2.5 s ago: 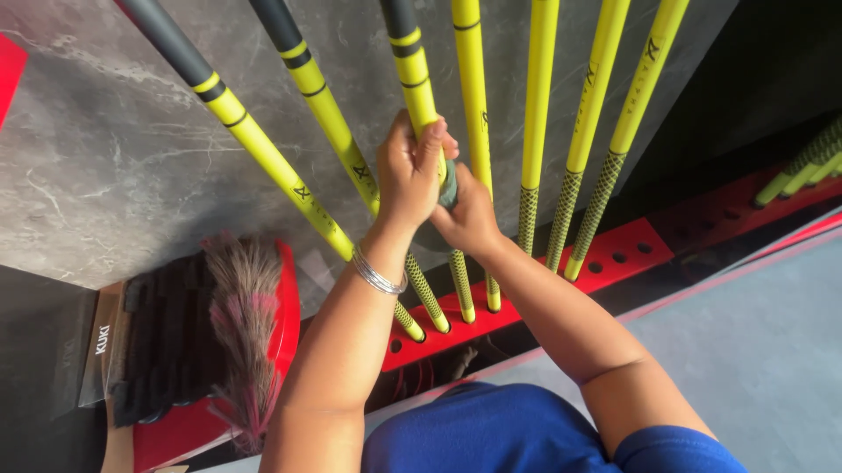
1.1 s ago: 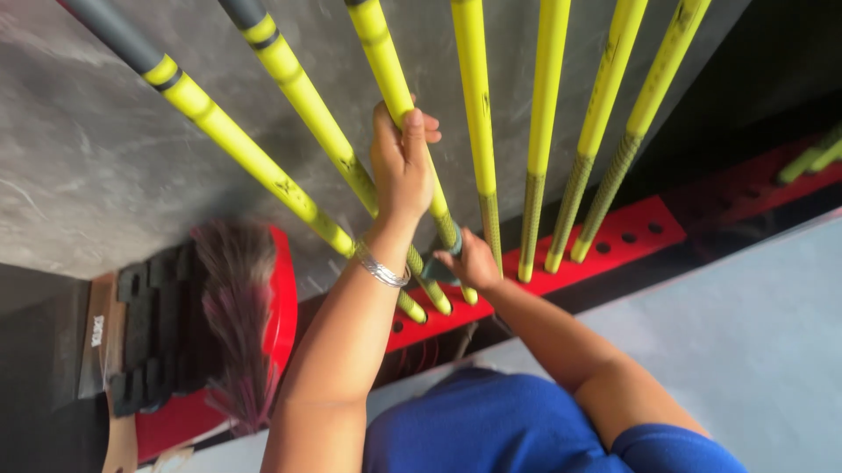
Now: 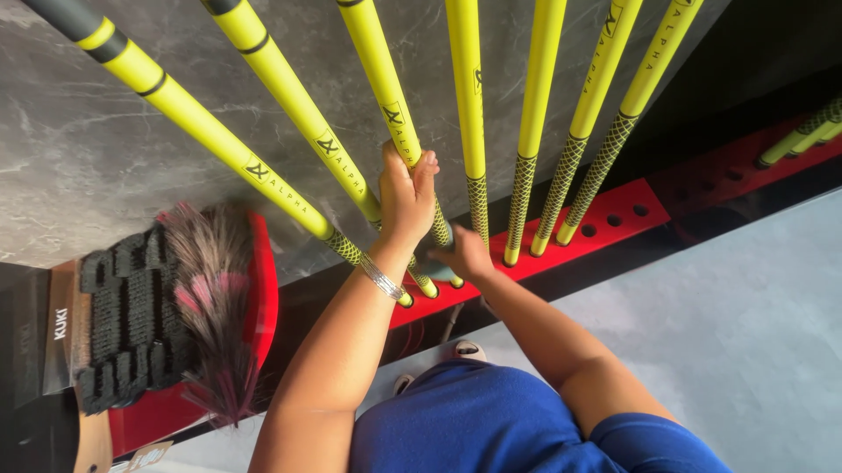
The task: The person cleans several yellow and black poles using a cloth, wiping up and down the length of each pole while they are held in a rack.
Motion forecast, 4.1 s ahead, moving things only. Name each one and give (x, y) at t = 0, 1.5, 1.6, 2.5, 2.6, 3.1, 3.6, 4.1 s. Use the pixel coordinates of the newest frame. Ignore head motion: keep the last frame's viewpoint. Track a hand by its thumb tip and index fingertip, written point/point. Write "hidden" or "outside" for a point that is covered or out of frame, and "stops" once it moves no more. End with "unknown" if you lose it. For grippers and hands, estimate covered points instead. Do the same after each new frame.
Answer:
grey-green cloth: (439, 260) (438, 255) (436, 255) (443, 262) (432, 226) (436, 261) (434, 224) (439, 232)
right hand: (432, 255)/(444, 234) (424, 250)/(431, 237) (424, 247)/(432, 232) (441, 263)/(439, 225) (435, 240)/(438, 204) (439, 264)/(448, 242) (419, 231)/(430, 210) (421, 240)/(433, 220)

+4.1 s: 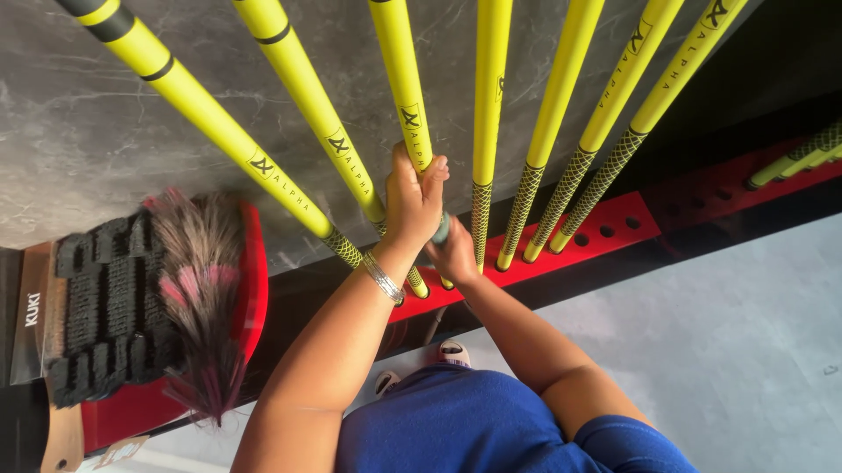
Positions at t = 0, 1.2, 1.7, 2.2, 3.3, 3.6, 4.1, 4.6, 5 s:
grey-green cloth: (439, 233) (434, 271) (437, 233) (443, 271) outside (447, 54) outside (419, 170) (429, 95)
left hand: (443, 160)/(428, 151) (441, 166)/(426, 156) (436, 161)/(420, 148) (429, 167)/(414, 159) outside outside outside outside outside
right hand: (420, 239)/(434, 220) (426, 265)/(440, 246) (417, 240)/(425, 217) (445, 268)/(452, 244) outside (419, 63)/(448, 1) outside (430, 143)/(444, 102) (442, 14)/outside

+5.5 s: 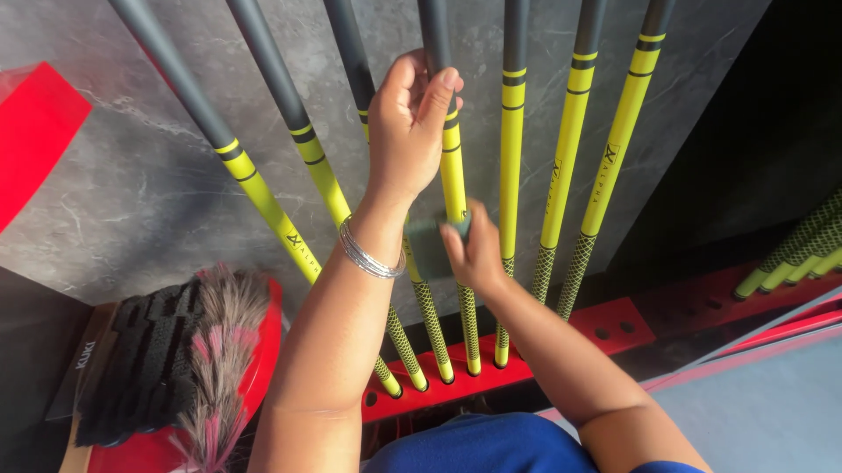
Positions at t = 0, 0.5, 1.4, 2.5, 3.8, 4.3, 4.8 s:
grey-green cloth: (435, 243) (446, 190) (433, 231) (443, 217) (445, 309) (450, 319) (448, 327)
left hand: (454, 72)/(451, 66) (466, 82)/(468, 74) (456, 96)/(455, 89) (454, 151)/(450, 138) (452, 200)/(447, 183) (453, 235)/(447, 232) (451, 232)/(446, 229)
right hand: (445, 227)/(456, 203) (452, 154)/(454, 129) (447, 203)/(454, 181) (442, 193)/(445, 166) (445, 299)/(455, 280) (445, 307)/(459, 292) (446, 320)/(459, 298)

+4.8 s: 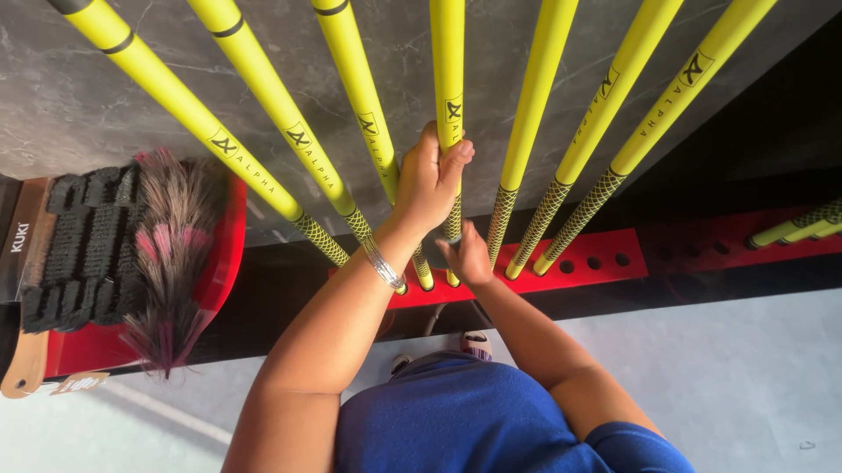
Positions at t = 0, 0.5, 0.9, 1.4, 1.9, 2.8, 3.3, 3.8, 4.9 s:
grey-green cloth: (438, 250) (438, 247) (442, 246) (445, 274) (451, 243) (462, 203) (449, 288) (464, 195) (453, 217)
left hand: (469, 143)/(460, 137) (457, 149)/(452, 139) (459, 152)/(452, 143) (458, 157)/(452, 149) (464, 158)/(456, 145) (463, 155)/(455, 147) (460, 158)/(452, 149) (462, 156)/(455, 145) (461, 150)/(452, 140)
right hand: (438, 242)/(456, 219) (432, 238)/(448, 220) (430, 237)/(446, 215) (441, 268)/(452, 248) (435, 239)/(440, 224) (434, 209)/(452, 189) (441, 278)/(453, 257) (438, 203)/(462, 181) (429, 216)/(448, 200)

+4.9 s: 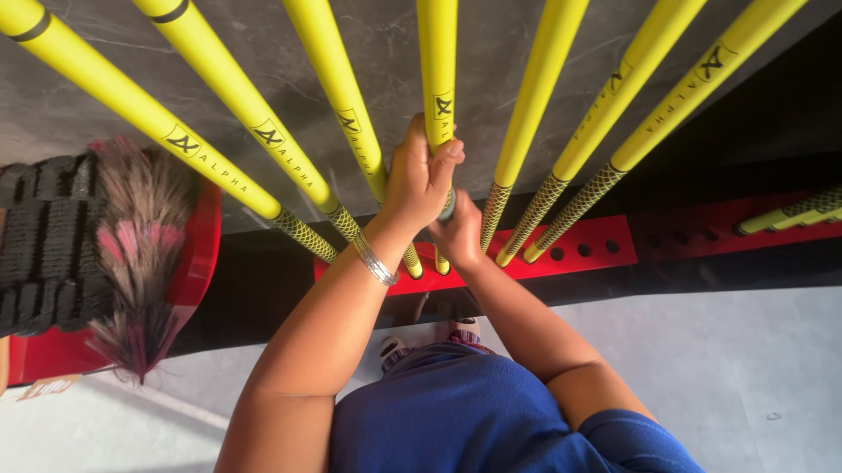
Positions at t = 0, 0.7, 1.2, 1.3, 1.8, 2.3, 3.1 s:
grey-green cloth: (446, 210) (437, 218) (434, 248) (435, 263) (452, 166) (428, 231) (454, 139)
left hand: (460, 143)/(449, 132) (448, 134)/(441, 123) (449, 136)/(442, 124) (449, 137)/(442, 125) (451, 134)/(440, 126) (453, 129)/(440, 113) (447, 160)/(399, 103)
right hand: (422, 208)/(441, 192) (419, 218)/(440, 197) (422, 245)/(434, 223) (424, 255)/(434, 230) (418, 175)/(433, 163) (414, 214)/(426, 200) (421, 136)/(440, 111)

